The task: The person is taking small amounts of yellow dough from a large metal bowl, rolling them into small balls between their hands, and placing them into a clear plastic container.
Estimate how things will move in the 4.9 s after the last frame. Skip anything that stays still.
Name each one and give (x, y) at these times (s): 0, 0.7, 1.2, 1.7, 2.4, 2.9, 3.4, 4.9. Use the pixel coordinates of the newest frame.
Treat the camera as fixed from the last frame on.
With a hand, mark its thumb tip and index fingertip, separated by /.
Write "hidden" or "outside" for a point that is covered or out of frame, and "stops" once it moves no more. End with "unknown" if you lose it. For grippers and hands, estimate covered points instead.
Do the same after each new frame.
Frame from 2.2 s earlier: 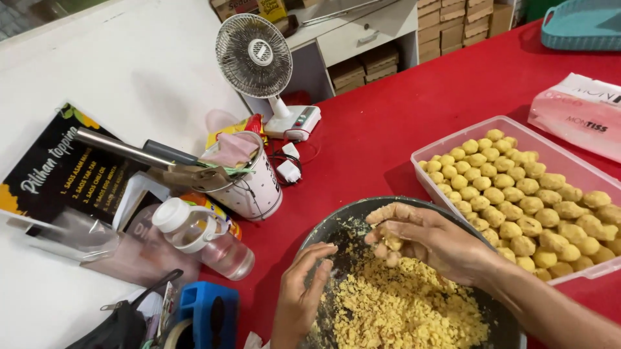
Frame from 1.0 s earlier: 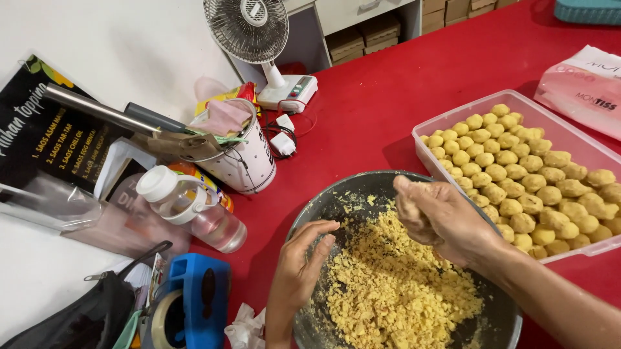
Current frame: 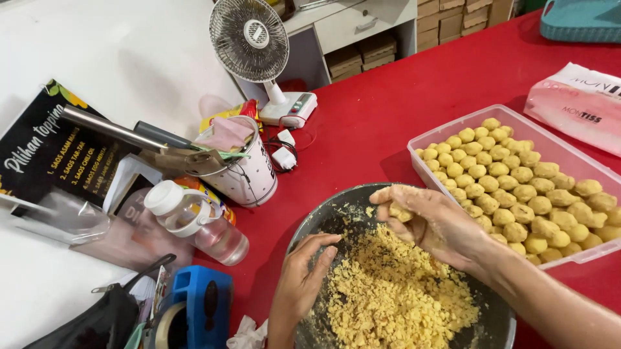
yellow dough ball: (401, 210) (402, 205) (409, 220) (416, 198) (404, 212) (396, 219) (403, 210) (418, 232)
left hand: (332, 249)/(343, 237) (334, 250)/(342, 240) (335, 250)/(343, 241) (335, 250)/(342, 240) (336, 251)/(343, 241) (337, 252)/(345, 242) (337, 252)/(345, 243) (263, 241)/(295, 225)
right hand: (392, 193)/(374, 203) (389, 200)/(372, 206) (395, 192)/(405, 227) (413, 167)/(394, 197) (391, 197)/(375, 200) (401, 181)/(363, 210) (396, 186)/(382, 207) (401, 191)/(428, 234)

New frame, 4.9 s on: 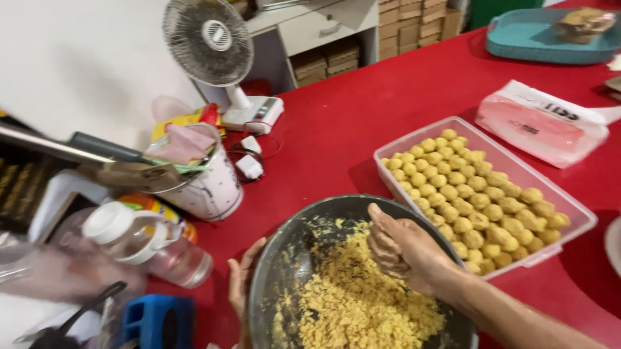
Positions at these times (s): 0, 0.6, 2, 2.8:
yellow dough ball: (388, 247) (487, 239) (481, 256) (496, 255)
left hand: (228, 261)/(263, 241) (228, 257)/(265, 241) (236, 252)/(265, 237) (237, 249)/(268, 236)
right hand: (371, 206)/(398, 249) (481, 245)/(475, 241) (481, 239)/(477, 243) (503, 257)/(499, 240)

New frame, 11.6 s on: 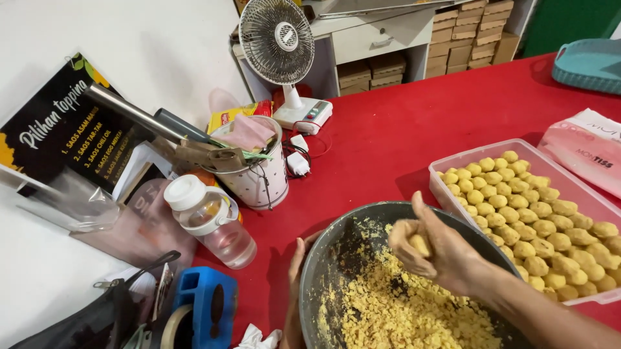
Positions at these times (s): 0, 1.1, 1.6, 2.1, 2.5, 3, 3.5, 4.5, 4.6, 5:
yellow dough ball: (418, 244) (411, 246) (406, 244) (403, 248) (414, 256) (410, 258) (412, 263) (421, 263) (429, 260) (443, 261)
right hand: (415, 198)/(401, 247) (404, 207)/(390, 244) (393, 233)/(392, 254) (414, 228)/(379, 240) (420, 255)/(396, 228) (428, 261)/(416, 252) (427, 261)/(416, 249) (444, 236)/(419, 231) (441, 225)/(396, 230) (428, 228)/(441, 266)

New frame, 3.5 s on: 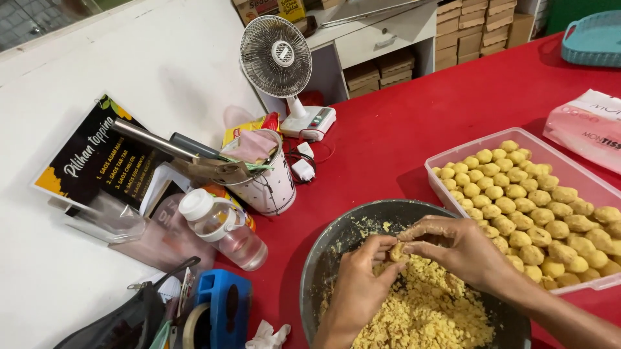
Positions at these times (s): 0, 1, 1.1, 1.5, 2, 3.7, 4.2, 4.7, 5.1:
yellow dough ball: (398, 252) (403, 252) (409, 247) (424, 248) (411, 249) (540, 249) hidden hidden hidden
left hand: (404, 264)/(401, 245) (409, 267)/(399, 240) (418, 264)/(406, 235) (344, 241)/(343, 222) (294, 243)/(310, 231) unknown
right hand: (411, 250)/(402, 239) (420, 224)/(400, 222) (415, 215)/(382, 223) (409, 218)/(423, 253) (388, 248)/(389, 262) (531, 260)/(533, 255) (489, 275)/(474, 253) (425, 314)/(416, 321) (407, 292)/(395, 279)

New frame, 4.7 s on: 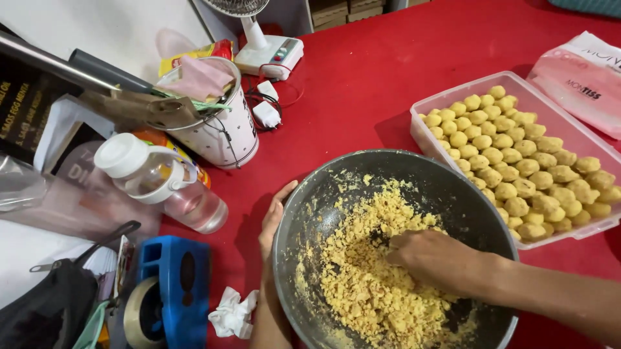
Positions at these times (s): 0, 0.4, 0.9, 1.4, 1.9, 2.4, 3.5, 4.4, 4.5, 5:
yellow dough ball: hidden (398, 238) (386, 213) (388, 207) (374, 214) (391, 206) (382, 203) (381, 206) (386, 202) (385, 210)
left hand: (254, 215)/(281, 199) (252, 210)/(279, 194) (250, 210)/(275, 192) (254, 207)/(278, 190) (255, 209)/(279, 191) (256, 208)/(279, 190) (265, 199)/(286, 184) (270, 198)/(291, 183) (270, 198)/(291, 183) unknown
right hand: (408, 264)/(399, 271) (395, 245)/(380, 232) (375, 206)/(386, 214) (376, 203)/(375, 200) (368, 227)/(356, 213) (387, 222)/(374, 207) (374, 191)/(372, 211) (370, 175)/(375, 205) (376, 173)/(373, 201) (376, 183)/(366, 210)

